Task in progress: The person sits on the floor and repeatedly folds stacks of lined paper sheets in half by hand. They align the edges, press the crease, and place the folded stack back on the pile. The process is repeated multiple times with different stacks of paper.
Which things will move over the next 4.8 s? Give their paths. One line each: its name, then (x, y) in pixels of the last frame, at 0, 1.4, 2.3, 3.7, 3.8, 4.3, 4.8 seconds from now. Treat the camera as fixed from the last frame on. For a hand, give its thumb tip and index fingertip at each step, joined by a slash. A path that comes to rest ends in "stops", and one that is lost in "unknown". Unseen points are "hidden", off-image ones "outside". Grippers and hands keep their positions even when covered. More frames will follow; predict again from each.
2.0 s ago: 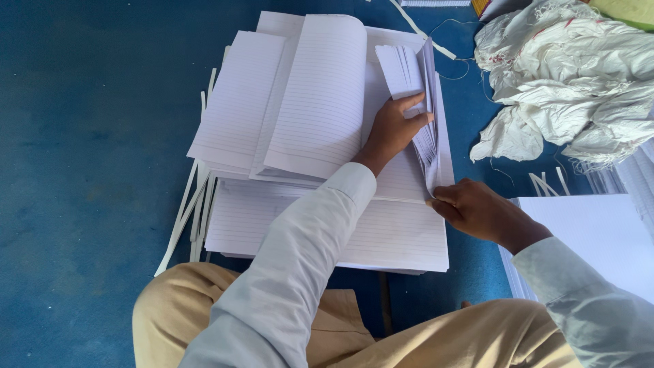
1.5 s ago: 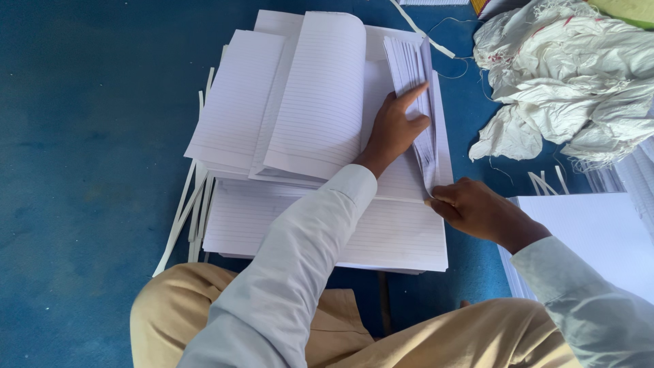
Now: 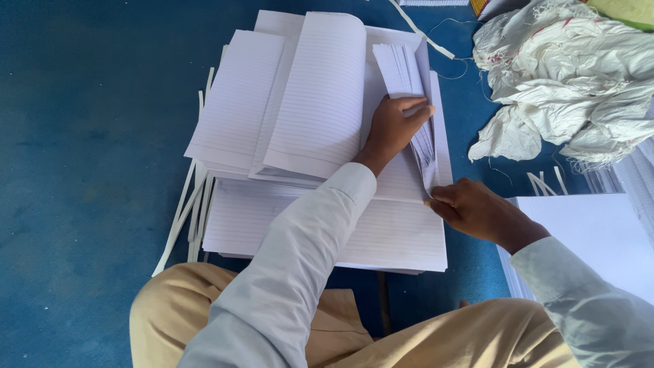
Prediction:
left hand: (430, 111)/(426, 102) (426, 110)/(425, 108) (430, 107)/(424, 106) (418, 113)/(411, 113) (418, 111)/(410, 112) (416, 109)/(407, 112) (413, 111)/(404, 79)
right hand: (430, 207)/(439, 212) (437, 122)/(432, 130) (435, 129)/(435, 136) (433, 174)/(446, 158) (428, 189)/(463, 171) (449, 184)/(462, 169) (447, 177)/(446, 182)

